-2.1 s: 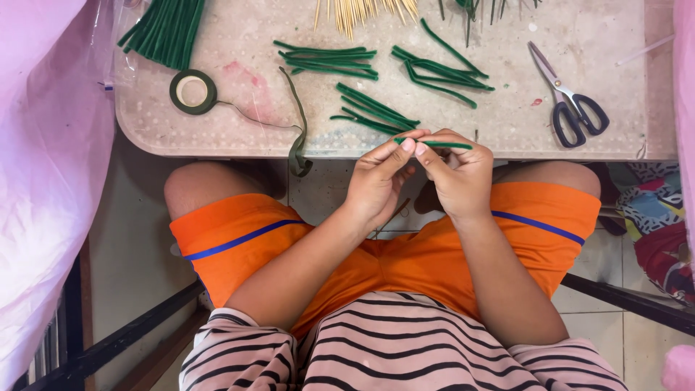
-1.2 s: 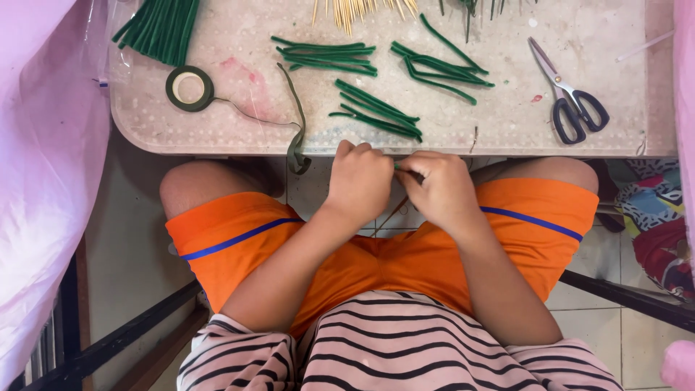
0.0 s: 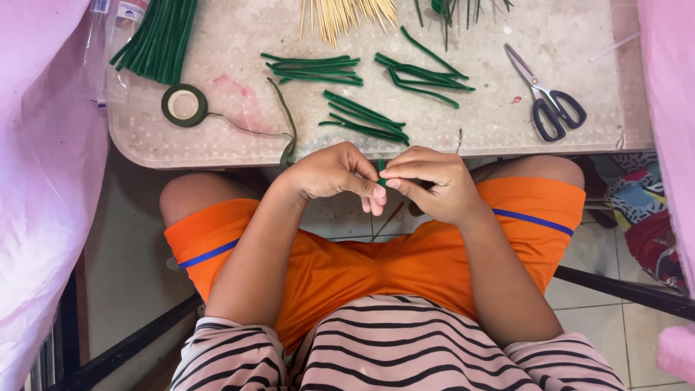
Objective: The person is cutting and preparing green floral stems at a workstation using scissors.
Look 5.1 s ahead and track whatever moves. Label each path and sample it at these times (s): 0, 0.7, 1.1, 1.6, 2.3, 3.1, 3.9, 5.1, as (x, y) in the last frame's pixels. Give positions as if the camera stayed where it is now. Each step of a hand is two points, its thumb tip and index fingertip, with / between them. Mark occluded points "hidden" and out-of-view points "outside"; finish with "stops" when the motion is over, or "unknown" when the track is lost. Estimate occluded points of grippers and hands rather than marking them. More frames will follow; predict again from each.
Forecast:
short green pipe cleaner: (382, 174) (395, 153) (400, 147) (402, 147) (401, 149) (411, 167) (393, 127) (436, 114)
short green pipe cleaner: (361, 129) (361, 129) (361, 129) (361, 129) (361, 129) (361, 129) (361, 129) (383, 136)
left hand: (388, 200)/(386, 201) (396, 159)/(397, 155) (396, 149)/(400, 146) (393, 150)/(404, 150) (388, 147)/(393, 148) (403, 168)/(405, 172) (381, 125)/(387, 121) (366, 129)/(374, 127)
right hand: (389, 176)/(381, 176) (403, 153)/(400, 153) (402, 150)/(403, 157) (401, 154)/(400, 165) (390, 159)/(394, 144) (406, 172)/(401, 171) (398, 131)/(394, 125) (405, 143)/(404, 138)

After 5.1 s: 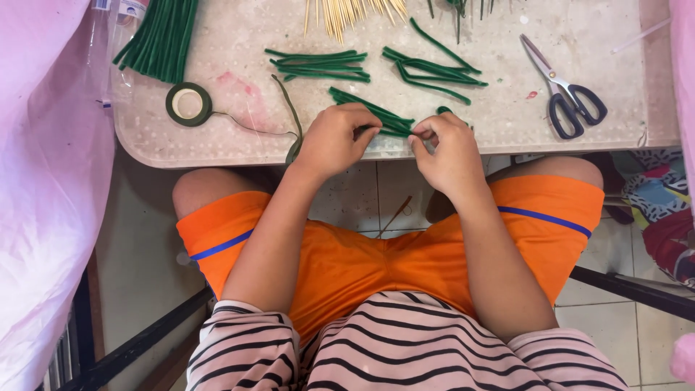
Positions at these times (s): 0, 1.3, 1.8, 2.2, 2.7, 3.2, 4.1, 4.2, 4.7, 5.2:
short green pipe cleaner: (391, 133) (392, 144) (390, 179) (390, 160) (408, 153) (405, 155) (415, 148) (417, 148) (423, 139) (410, 162)
left hand: (374, 126)/(383, 125) (390, 119)/(395, 112) (413, 157)/(421, 152) (405, 147)/(410, 141) (398, 147)/(401, 141) (395, 153)/(398, 159) (408, 136)/(413, 146) (411, 143)/(415, 142) (403, 141)/(408, 140) (398, 127)/(402, 128)
right hand: (414, 140)/(414, 135) (414, 173)/(410, 136) (415, 142)/(412, 136) (421, 131)/(422, 134) (410, 146)/(408, 148) (416, 158)/(412, 163) (423, 150)/(421, 154) (420, 147)/(418, 150) (425, 136)/(421, 139) (410, 151)/(405, 150)

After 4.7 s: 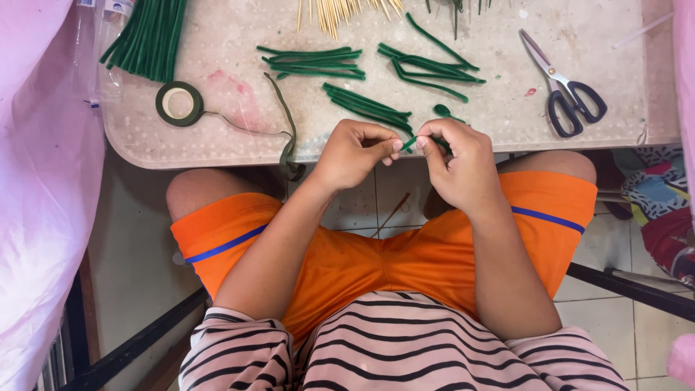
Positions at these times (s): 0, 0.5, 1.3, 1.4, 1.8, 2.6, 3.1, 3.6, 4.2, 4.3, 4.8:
short green pipe cleaner: (418, 140) (405, 163) (424, 119) (418, 124) (408, 113) (410, 141) (405, 143) (428, 122) (428, 133) (430, 130) (408, 137)
left hand: (398, 142)/(404, 141) (393, 128)/(396, 129) (392, 134)/(396, 138) (395, 136)/(401, 139) (401, 143)/(404, 129) (387, 143)/(388, 143) (384, 142)/(380, 146) (402, 144)/(406, 142) (393, 138)/(397, 138) (399, 138)/(400, 128) (396, 130)/(402, 119)
right hand: (420, 137)/(417, 141) (405, 153)/(400, 151) (405, 137)/(402, 144) (404, 140)/(404, 146) (403, 133)/(405, 135) (400, 142)/(395, 141) (396, 142)/(389, 142) (406, 134)/(402, 134) (408, 139)/(407, 139) (409, 137)/(409, 137) (406, 141)/(402, 142)

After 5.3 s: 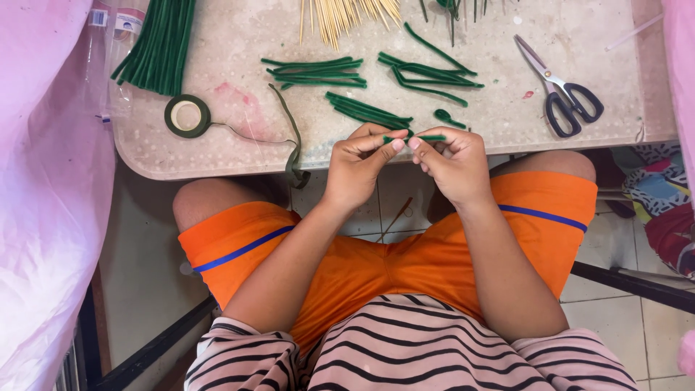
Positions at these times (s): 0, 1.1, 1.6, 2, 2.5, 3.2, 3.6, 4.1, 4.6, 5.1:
short green pipe cleaner: (414, 138) (387, 160) (393, 152) (385, 156) (391, 168) (397, 158) (396, 165) (436, 115) stops
short green pipe cleaner: hidden hidden hidden hidden hidden hidden hidden (382, 120) (390, 129) (393, 154)
left hand: (404, 142)/(404, 130) (375, 167)/(380, 166) (393, 172)/(396, 176) (392, 182)/(390, 181) (390, 177)/(390, 172) (387, 153)/(390, 153) (394, 160)/(399, 161) (373, 126)/(372, 124) (379, 131)/(373, 133) (388, 156)/(394, 139)
right hand: (413, 140)/(411, 141) (394, 163)/(392, 168) (390, 153)/(388, 160) (387, 162)/(386, 159) (396, 165)/(397, 172) (404, 168)/(396, 150) (400, 165)/(400, 174) (441, 127)/(443, 112) (411, 132)/(409, 127) (427, 133)/(424, 136)

